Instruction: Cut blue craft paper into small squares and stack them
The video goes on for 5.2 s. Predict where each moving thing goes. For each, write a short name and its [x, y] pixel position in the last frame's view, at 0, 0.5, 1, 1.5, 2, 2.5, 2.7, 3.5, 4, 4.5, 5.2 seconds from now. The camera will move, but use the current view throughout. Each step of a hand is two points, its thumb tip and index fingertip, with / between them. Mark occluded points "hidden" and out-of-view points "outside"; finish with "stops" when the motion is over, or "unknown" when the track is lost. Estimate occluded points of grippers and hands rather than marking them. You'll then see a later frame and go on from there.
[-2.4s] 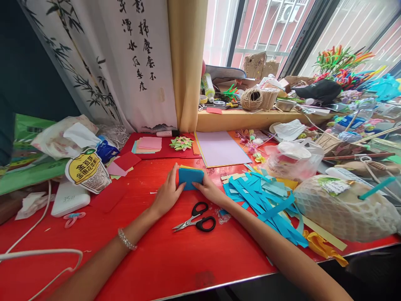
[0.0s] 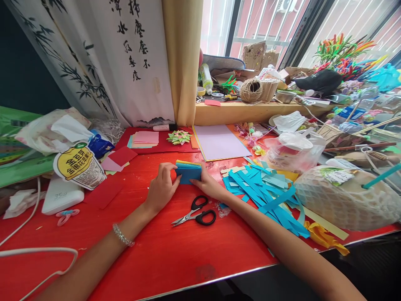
blue paper squares: [189, 174] [189, 175] [189, 183] [185, 182] [167, 157] [148, 161] [141, 163] stops
light blue paper squares: hidden hidden [188, 172] [189, 172] [196, 164] [194, 169] [193, 169] [189, 173] [189, 176] [189, 176] [191, 182]
left hand: [179, 176]/[176, 168] [182, 178]/[181, 174] [173, 185]/[180, 186] [173, 186]/[179, 183] [164, 165]/[160, 162] unknown
right hand: [192, 180]/[192, 166] [189, 181]/[191, 165] [193, 172]/[190, 166] [191, 186]/[186, 165] [200, 166]/[197, 161] [199, 168]/[196, 163] [199, 168]/[194, 162] [193, 176]/[189, 166] [194, 177]/[188, 166] [193, 177]/[188, 167] [197, 171]/[190, 163]

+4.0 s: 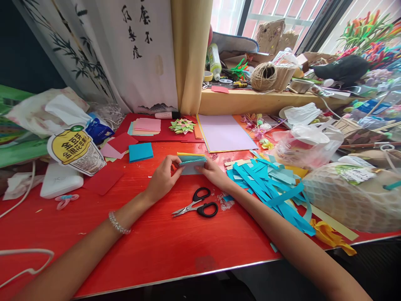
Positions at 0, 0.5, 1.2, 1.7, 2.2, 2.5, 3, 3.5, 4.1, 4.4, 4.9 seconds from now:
light blue paper squares: [192, 166] [191, 166] [194, 172] [192, 170] [166, 148] stops
yellow paper squares: [190, 155] [191, 155] [190, 159] [198, 155] [202, 154] [201, 157] [197, 161] stops
left hand: [182, 167]/[181, 163] [181, 167]/[181, 160] [179, 173]/[189, 170] [179, 169]/[185, 164] [162, 150]/[161, 141] [171, 149]/[170, 137] [182, 164]/[184, 155] [180, 164]/[183, 158] [182, 164]/[184, 160] [184, 165]/[183, 155] [184, 166]/[185, 164]
right hand: [196, 168]/[190, 156] [196, 168]/[190, 157] [200, 162]/[193, 153] [205, 156]/[198, 151] [207, 154]/[201, 148] [203, 157]/[197, 152] [200, 165]/[195, 156] stops

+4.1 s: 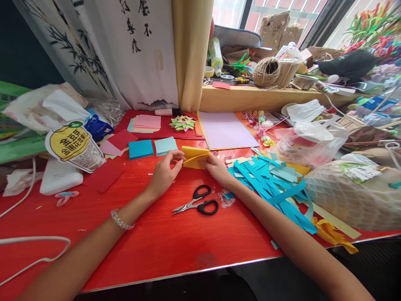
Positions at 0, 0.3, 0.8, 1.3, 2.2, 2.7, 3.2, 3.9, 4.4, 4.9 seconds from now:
yellow paper squares: [195, 158] [195, 158] [195, 159] [195, 159] [194, 171] [190, 140] [189, 144] stops
pale yellow paper squares: hidden hidden hidden hidden [195, 155] [221, 140] [220, 143] [208, 115] [217, 144] [213, 144]
left hand: [183, 161]/[185, 157] [185, 162]/[183, 152] [184, 163]/[186, 161] [183, 163]/[186, 162] [187, 170]/[195, 171] [191, 140]/[188, 137] [195, 134]/[188, 134] [206, 118]/[201, 117] [214, 136]/[210, 130] [169, 194]/[171, 177]
right hand: [200, 163]/[193, 153] [200, 163]/[193, 153] [200, 162]/[193, 153] [200, 162]/[193, 153] [200, 155]/[194, 154] [229, 142]/[224, 139] [225, 143]/[222, 139] [202, 156]/[199, 156] [198, 163]/[194, 166] [209, 139]/[201, 141]

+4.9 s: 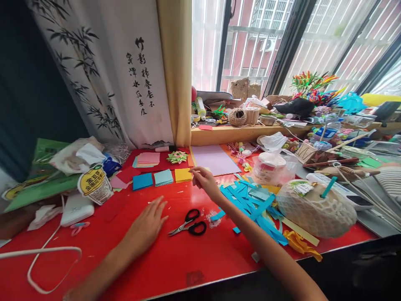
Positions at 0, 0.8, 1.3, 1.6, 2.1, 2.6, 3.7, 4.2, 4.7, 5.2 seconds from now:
black-handled scissors: [186, 226] [186, 226] [183, 228] [137, 251] [130, 233] [97, 224] stops
left hand: [165, 218]/[167, 203] [110, 217]/[114, 211] [109, 220]/[111, 207] [138, 222]/[144, 206] [132, 239]/[137, 217] [170, 193]/[176, 187] [182, 177]/[186, 167] [188, 180]/[188, 172] [186, 177]/[184, 170] [186, 180]/[184, 172]
right hand: [193, 172]/[189, 173] [235, 259]/[224, 224] [190, 257]/[183, 227] [136, 257]/[139, 229] [155, 208]/[147, 201] [188, 186]/[182, 191] [183, 195]/[182, 196] [180, 199]/[179, 200] stops

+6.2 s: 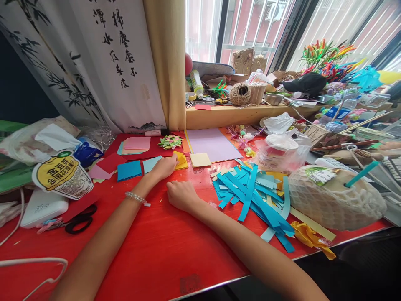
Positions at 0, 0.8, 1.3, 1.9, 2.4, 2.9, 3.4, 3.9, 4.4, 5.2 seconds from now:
yellow paper squares: [180, 161] [181, 162] [181, 161] [181, 161] [181, 161] [182, 161] [179, 162] [173, 152] [167, 178] [167, 174]
left hand: [178, 162]/[175, 161] [176, 161]/[181, 156] [183, 167]/[181, 156] [182, 164]/[182, 157] [183, 164]/[181, 157] [185, 163]/[180, 157] [183, 164]/[182, 161] [168, 146]/[169, 147] [158, 182]/[153, 168] [152, 179]/[149, 168]
right hand: [171, 189]/[171, 191] [171, 183]/[171, 186] [171, 183]/[171, 185] [171, 183]/[170, 186] [171, 183]/[171, 186] [171, 183]/[171, 186] [171, 183]/[170, 186] [175, 169]/[175, 165] [174, 171]/[173, 171] [177, 170]/[175, 168]

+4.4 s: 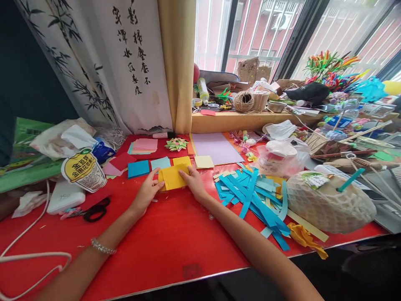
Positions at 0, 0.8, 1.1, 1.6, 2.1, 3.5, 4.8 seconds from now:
yellow paper squares: [174, 176] [175, 173] [175, 173] [174, 174] [169, 176] [173, 175] [153, 190]
left hand: [166, 180]/[161, 167] [160, 177]/[158, 167] [159, 178]/[161, 169] [163, 181]/[166, 171] [163, 177]/[160, 170] [166, 186]/[165, 172] [152, 184]/[149, 174]
right hand: [180, 171]/[179, 171] [183, 170]/[180, 168] [183, 170]/[181, 168] [181, 170]/[180, 170] [178, 173]/[177, 171] [180, 172]/[178, 170] [175, 183]/[173, 174]

